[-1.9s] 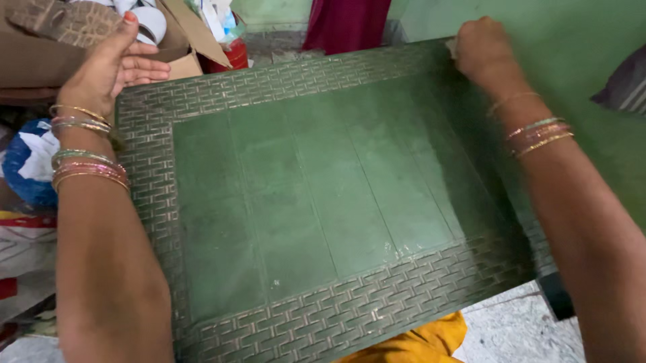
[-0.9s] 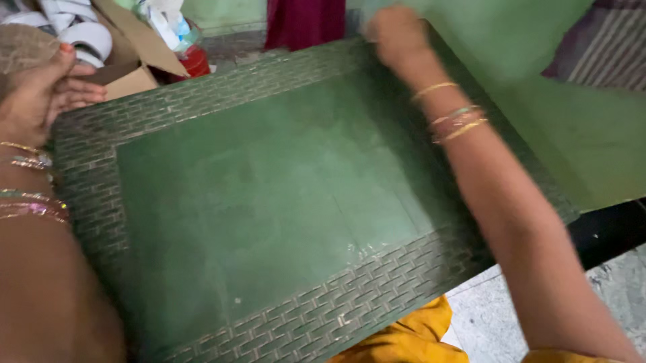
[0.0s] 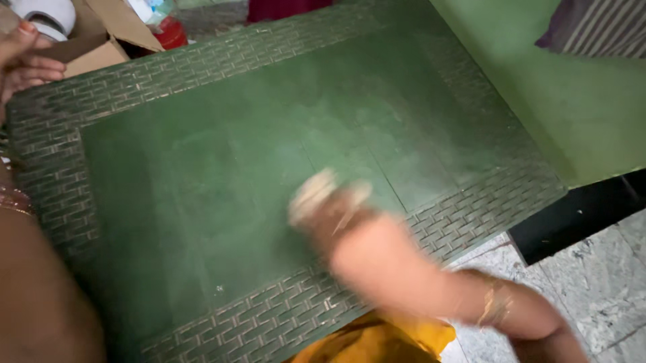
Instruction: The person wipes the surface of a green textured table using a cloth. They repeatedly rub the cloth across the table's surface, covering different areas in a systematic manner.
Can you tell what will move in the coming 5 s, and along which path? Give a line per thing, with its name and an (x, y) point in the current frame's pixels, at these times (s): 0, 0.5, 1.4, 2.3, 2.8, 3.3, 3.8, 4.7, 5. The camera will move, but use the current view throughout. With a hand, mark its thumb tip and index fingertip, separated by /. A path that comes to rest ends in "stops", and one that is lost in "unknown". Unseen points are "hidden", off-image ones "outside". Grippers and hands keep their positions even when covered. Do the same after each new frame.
small beige cloth: (319, 197) (468, 114) (238, 39) (181, 72) (204, 249) (138, 152) (76, 272) (433, 17) (239, 54)
right hand: (355, 228)/(334, 197) (503, 138)/(493, 140) (260, 62)/(252, 56) (207, 97)/(202, 95) (210, 317)/(208, 294) (131, 207)/(130, 203) (72, 269)/(57, 258) (428, 23)/(440, 18) (267, 77)/(264, 70)

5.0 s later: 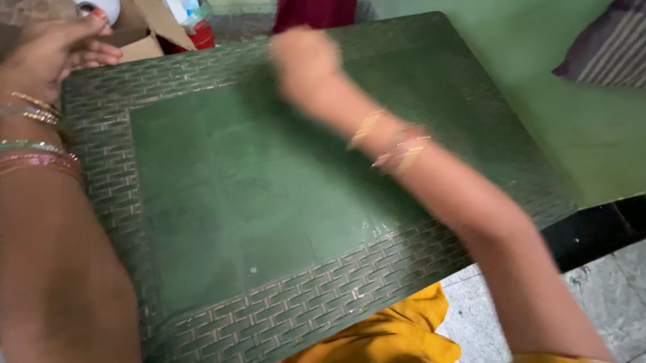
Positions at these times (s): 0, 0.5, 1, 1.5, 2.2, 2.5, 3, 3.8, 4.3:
small beige cloth: (275, 50) (316, 72) (451, 102) (248, 152) (335, 178) (151, 263) (490, 136) (104, 129) (389, 28)
left hand: (95, 20)/(105, 35) (86, 13)/(103, 33) (91, 9)/(104, 31) (84, 13)/(100, 32) (88, 12)/(101, 33) (87, 17)/(99, 36) (80, 20)/(96, 36) outside/(99, 32) outside/(100, 31)
right hand: (298, 74)/(295, 68) (323, 104)/(311, 95) (390, 94)/(388, 94) (225, 197)/(199, 182) (365, 221)/(334, 192) (169, 336)/(168, 321) (504, 155)/(502, 155) (87, 109)/(81, 108) (404, 29)/(413, 22)

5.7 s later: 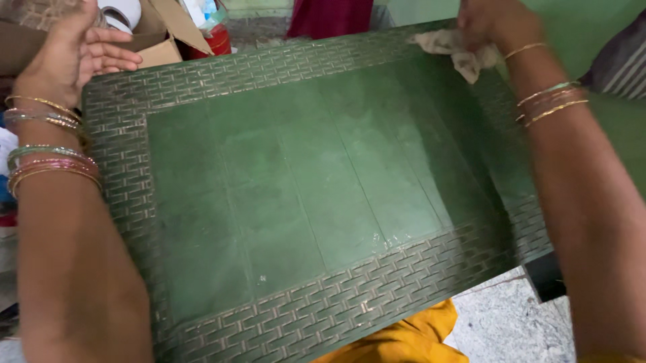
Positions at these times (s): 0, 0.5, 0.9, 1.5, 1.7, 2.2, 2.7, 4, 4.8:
small beige cloth: (456, 50) (286, 48) (166, 80) (434, 41) (377, 51) (165, 88) (441, 36) (456, 37) (249, 52)
left hand: (86, 3)/(126, 42) (89, 10)/(126, 42) (86, 7)/(127, 44) (93, 6)/(127, 43) (90, 7)/(126, 44) (89, 8)/(124, 41) (94, 7)/(126, 42) (87, 6)/(122, 35) (96, 12)/(117, 29)
right hand: (462, 47)/(463, 38) (220, 72)/(228, 53) (182, 99)/(167, 99) (438, 48)/(442, 45) (305, 51)/(292, 24) (214, 102)/(177, 95) (442, 48)/(445, 39) (412, 52)/(418, 42) (287, 66)/(268, 64)

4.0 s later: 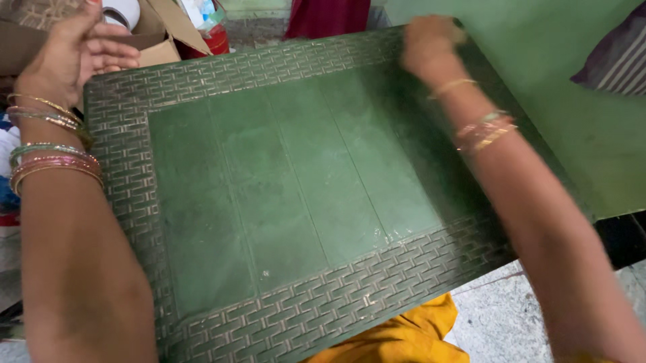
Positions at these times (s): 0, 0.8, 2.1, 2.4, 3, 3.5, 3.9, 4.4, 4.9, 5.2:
small beige cloth: (454, 36) (250, 51) (395, 27) (465, 60) (154, 139) (470, 72) (254, 99) (374, 77) (395, 120) (157, 197)
left hand: (90, 4)/(124, 33) (99, 11)/(119, 27) (76, 3)/(112, 33) (91, 9)/(116, 24) (89, 8)/(127, 44) (102, 10)/(122, 26) (97, 9)/(125, 44) (105, 17)/(128, 44) stops
right hand: (411, 51)/(417, 41) (288, 64)/(269, 62) (417, 58)/(395, 45) (413, 69)/(415, 68) (204, 154)/(174, 157) (473, 92)/(471, 74) (221, 162)/(218, 149) (388, 95)/(370, 81) (348, 143)/(347, 140) (169, 258)/(139, 244)

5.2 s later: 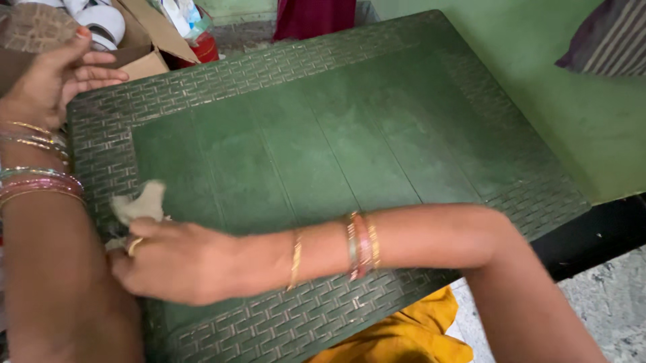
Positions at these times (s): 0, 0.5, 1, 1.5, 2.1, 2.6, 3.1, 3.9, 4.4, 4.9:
small beige cloth: (137, 210) (486, 107) (345, 184) (306, 213) (288, 216) (260, 247) (449, 114) (122, 126) (431, 25) (242, 62)
right hand: (153, 270)/(122, 258) (481, 112)/(490, 104) (294, 221)/(294, 219) (350, 226)/(337, 232) (326, 250)/(312, 264) (306, 262)/(298, 265) (468, 123)/(456, 128) (127, 121)/(118, 116) (434, 24)/(443, 18) (180, 77)/(183, 79)

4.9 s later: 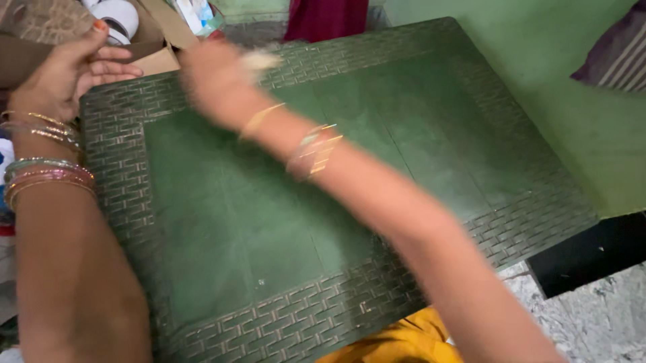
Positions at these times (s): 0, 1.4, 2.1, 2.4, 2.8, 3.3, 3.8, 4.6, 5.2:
small beige cloth: (257, 63) (458, 58) (214, 94) (422, 54) (433, 54) (130, 101) (437, 47) (95, 122) (433, 75)
left hand: (99, 29)/(124, 57) (103, 29)/(126, 57) (107, 32)/(125, 58) (136, 50)/(127, 62) (149, 76)/(129, 79) (142, 74)/(126, 78) (148, 76)/(122, 91) (69, 20)/(123, 57) (134, 67)/(128, 68)
right hand: (196, 75)/(198, 77) (465, 39)/(474, 39) (233, 109)/(213, 100) (419, 49)/(429, 44) (438, 61)/(445, 42) (152, 102)/(149, 94) (436, 45)/(439, 33) (114, 120)/(86, 112) (444, 84)/(434, 62)

